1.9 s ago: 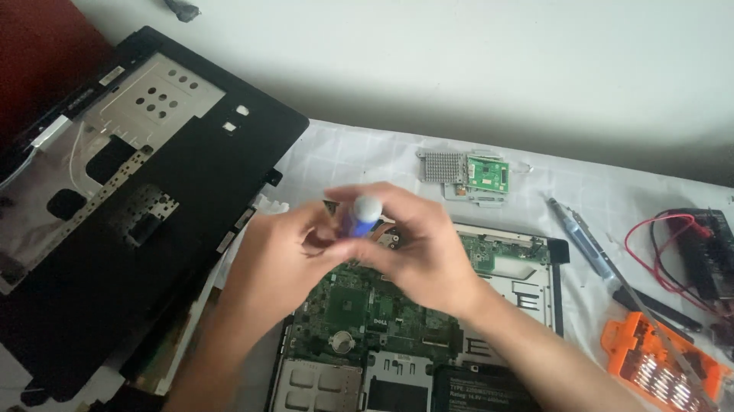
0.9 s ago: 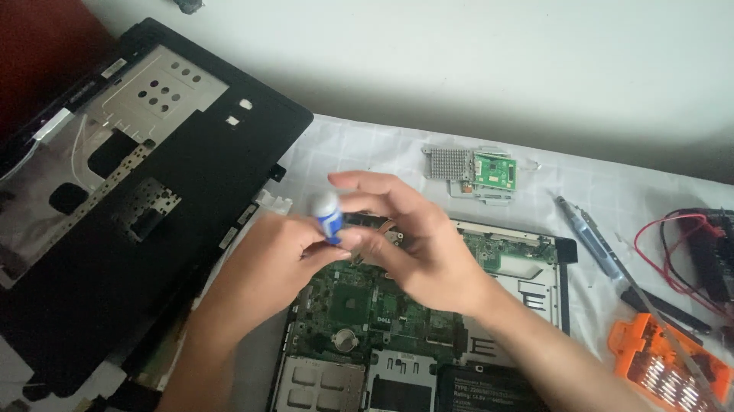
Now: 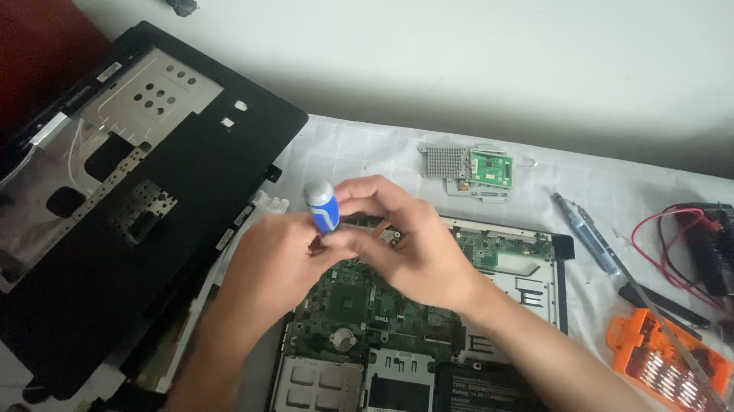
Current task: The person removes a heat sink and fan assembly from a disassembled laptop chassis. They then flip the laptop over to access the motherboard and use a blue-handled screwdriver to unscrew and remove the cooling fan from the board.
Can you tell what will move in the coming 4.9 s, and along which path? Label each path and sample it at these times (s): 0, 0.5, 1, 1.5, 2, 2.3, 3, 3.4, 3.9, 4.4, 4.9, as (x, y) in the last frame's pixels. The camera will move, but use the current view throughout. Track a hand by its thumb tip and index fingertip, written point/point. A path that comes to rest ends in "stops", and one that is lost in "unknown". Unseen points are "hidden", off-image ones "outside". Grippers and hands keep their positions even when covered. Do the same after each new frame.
blue-handled screwdriver: (325, 213) (339, 219) (331, 212) (331, 213) (491, 174) (574, 260) (548, 244) (553, 222) (487, 195) (480, 196) (478, 198)
left hand: (349, 251)/(328, 245) (350, 247)/(321, 260) (357, 251)/(331, 249) (347, 243)/(335, 237) (383, 273)/(383, 227) (379, 276)/(383, 229) (384, 258)/(383, 231) (449, 241)/(456, 236) (459, 241)/(470, 242) (454, 238)/(459, 235) (453, 238)/(458, 237)
right hand: (332, 245)/(326, 198) (331, 250)/(333, 220) (334, 241)/(321, 209) (326, 251)/(325, 200) (490, 173)/(485, 159) (568, 204)/(551, 240) (597, 217)/(548, 235) (524, 232)/(533, 207) (474, 228)/(483, 194) (465, 230)/(474, 197) (464, 230)/(472, 197)

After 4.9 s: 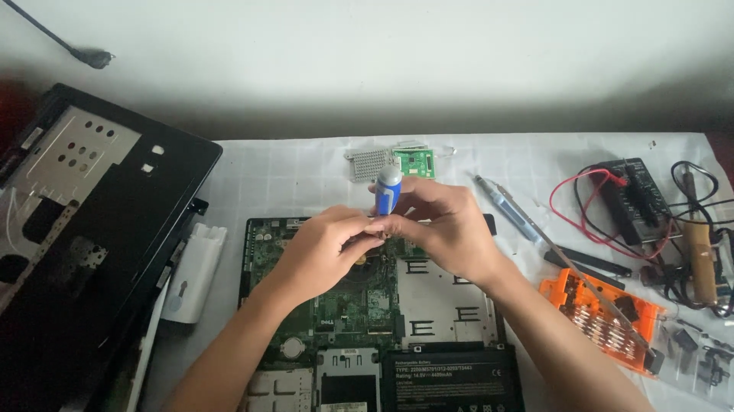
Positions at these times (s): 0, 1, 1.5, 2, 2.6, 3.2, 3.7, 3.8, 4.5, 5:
blue-handled screwdriver: (387, 197) (389, 210) (388, 216) (391, 206) (383, 203) (381, 202) (382, 203) (377, 206) (379, 203) (382, 196)
right hand: (371, 231)/(373, 200) (381, 233)/(375, 216) (376, 246)/(370, 209) (386, 235)/(380, 197) (389, 227)/(376, 181) (384, 232)/(369, 196) (387, 233)/(374, 194) (384, 236)/(371, 190) (384, 226)/(372, 200) (383, 222)/(373, 200)

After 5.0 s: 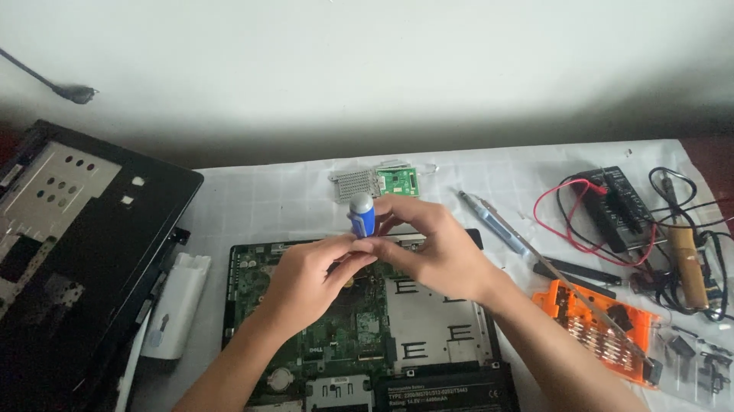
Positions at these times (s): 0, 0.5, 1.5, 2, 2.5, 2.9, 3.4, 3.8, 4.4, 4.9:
blue-handled screwdriver: (362, 221) (362, 226) (337, 197) stops
left hand: (366, 257)/(374, 248) (364, 256)/(371, 248) (351, 240)/(353, 241) stops
right hand: (363, 248)/(352, 226) (360, 250)/(347, 229) (378, 266)/(369, 261) (378, 262)/(370, 265) (382, 272)/(375, 274) (378, 285)/(376, 282) (375, 278)/(373, 280) stops

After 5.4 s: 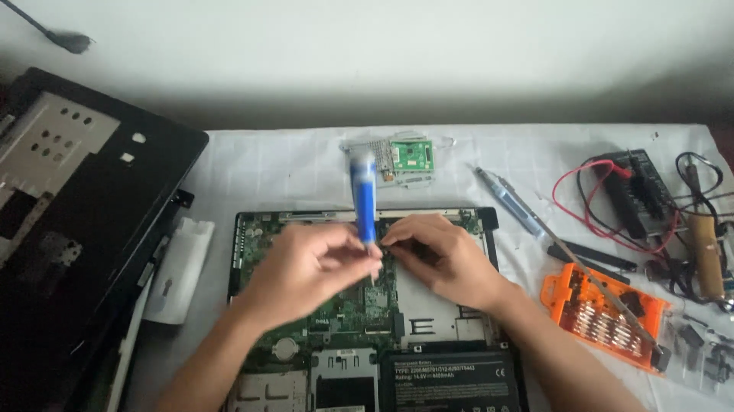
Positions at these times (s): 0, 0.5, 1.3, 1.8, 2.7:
blue-handled screwdriver: (366, 215) (377, 266) (388, 276) (388, 279) (396, 299)
left hand: (369, 258)/(376, 259) (382, 298)/(389, 297) (391, 305)/(390, 306) (392, 309)/(389, 311) (393, 317)/(397, 320)
right hand: (397, 252)/(386, 244) (398, 256)/(382, 247) (396, 302)/(385, 280) (396, 305)/(385, 283) (388, 334)/(385, 301)

